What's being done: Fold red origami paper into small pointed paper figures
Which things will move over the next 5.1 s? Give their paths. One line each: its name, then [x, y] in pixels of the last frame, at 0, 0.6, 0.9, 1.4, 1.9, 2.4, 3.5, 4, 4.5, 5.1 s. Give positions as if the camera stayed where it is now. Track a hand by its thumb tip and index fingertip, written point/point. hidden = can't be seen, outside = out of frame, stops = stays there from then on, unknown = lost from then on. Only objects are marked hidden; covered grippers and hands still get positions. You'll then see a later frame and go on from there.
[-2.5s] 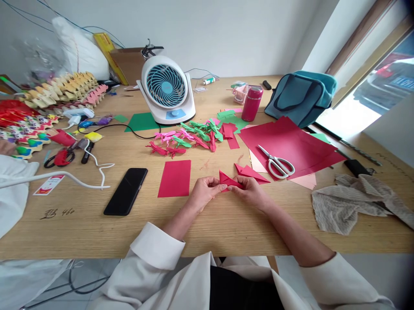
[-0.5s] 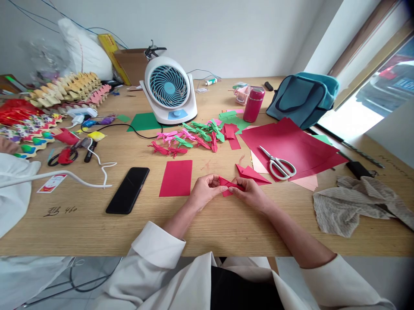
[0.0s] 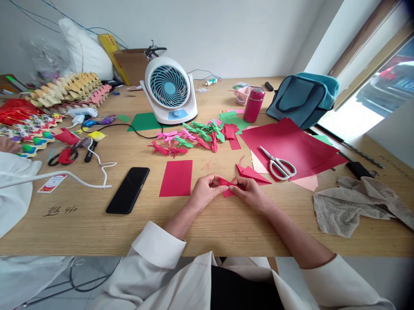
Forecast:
small folded red paper piece: [227, 186] [227, 187] [227, 188] [226, 188] [225, 187] [227, 181] [228, 204] [228, 205] [227, 204] [229, 199]
left hand: [231, 187]/[226, 183] [230, 186]/[225, 184] [229, 184]/[223, 183] [223, 181]/[219, 177] [218, 172]/[217, 175] [226, 182]/[220, 188] [227, 192]/[220, 195] [227, 194]/[220, 197] [226, 194]/[219, 197] [229, 189]/[224, 194]

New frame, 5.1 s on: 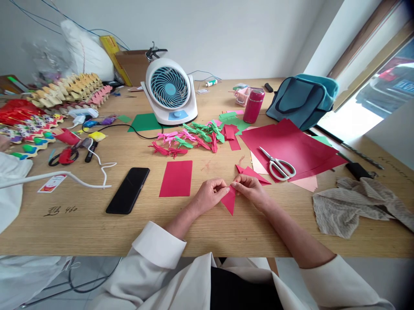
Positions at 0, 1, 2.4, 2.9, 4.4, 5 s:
small folded red paper piece: [229, 200] [231, 191] [229, 185] [228, 184] [222, 170] [224, 171]
left hand: [229, 189]/[224, 195] [227, 184]/[226, 189] [223, 180]/[221, 187] [222, 179]/[219, 185] [221, 177]/[215, 184] [228, 184]/[222, 188]
right hand: [231, 184]/[236, 189] [227, 188]/[230, 190] [231, 181]/[240, 188] [232, 181]/[238, 188] [228, 189]/[228, 195] [227, 188]/[229, 191]

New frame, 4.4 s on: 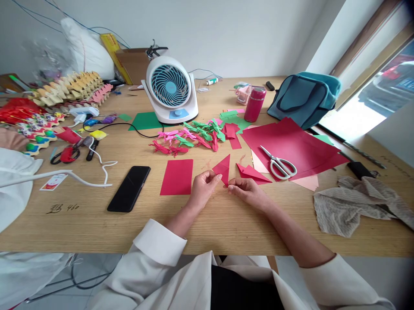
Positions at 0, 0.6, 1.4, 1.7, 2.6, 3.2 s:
small folded red paper piece: [223, 169] [225, 169] [224, 172] [223, 169] [212, 159] [209, 161]
larger folded red paper triangle: [252, 174] [252, 174] [252, 174] [252, 174] [247, 173] [243, 169]
left hand: [222, 175]/[215, 183] [228, 182]/[222, 187] [230, 183]/[225, 187] [228, 181]/[221, 185] [214, 168]/[208, 169] [213, 169]/[207, 163]
right hand: [228, 187]/[229, 193] [227, 187]/[230, 189] [227, 187]/[230, 189] [227, 185]/[232, 190] [249, 176]/[248, 163] [246, 172]/[245, 166]

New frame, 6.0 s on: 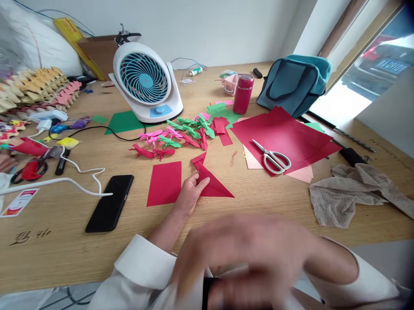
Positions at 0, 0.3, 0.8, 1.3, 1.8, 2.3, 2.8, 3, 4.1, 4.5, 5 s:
larger folded red paper triangle: [213, 184] [214, 190] [213, 190] [221, 183] [215, 180] [215, 181] [216, 182] [217, 184] [218, 186] [218, 182] [220, 181]
left hand: [212, 178]/[212, 174] [214, 181]/[214, 172] [201, 170]/[216, 177] [217, 183]/[216, 184] [212, 179]/[211, 180] [210, 179]/[211, 182] [211, 180]/[212, 182] [211, 181]/[213, 184] [211, 183]/[213, 188] [209, 182]/[212, 186] [211, 178]/[214, 189]
right hand: [212, 261]/[190, 260] [221, 173]/[214, 161] [227, 177]/[228, 180] [227, 170]/[225, 161] [214, 180]/[213, 179] [214, 179]/[215, 179] [214, 179]/[214, 178] [214, 179]/[214, 180] [214, 180]/[215, 181] [216, 180]/[224, 184] [230, 181]/[222, 182]

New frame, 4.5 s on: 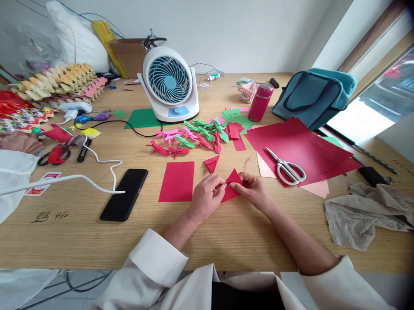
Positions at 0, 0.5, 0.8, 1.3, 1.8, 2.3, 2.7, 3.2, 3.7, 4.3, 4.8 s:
larger folded red paper triangle: [232, 186] [236, 185] [233, 186] [226, 171] [228, 172] [227, 171] [229, 175] [229, 179] [231, 182] [235, 200] [235, 197]
left hand: [223, 185]/[225, 189] [227, 181]/[227, 192] [233, 187]/[225, 196] [225, 181]/[220, 190] [226, 182]/[219, 191] [224, 181]/[218, 190] [226, 182]/[221, 189] [228, 184]/[216, 192] [231, 188]/[223, 194] [233, 204]/[223, 208] [233, 199]/[223, 204]
right hand: [231, 184]/[237, 188] [245, 186]/[238, 186] [242, 186]/[234, 185] [228, 186]/[229, 183] [232, 182]/[234, 188] [233, 180]/[231, 186] [232, 183]/[228, 178] [230, 183]/[228, 178] [229, 186]/[228, 183] [232, 185]/[236, 187] [232, 184]/[236, 186]

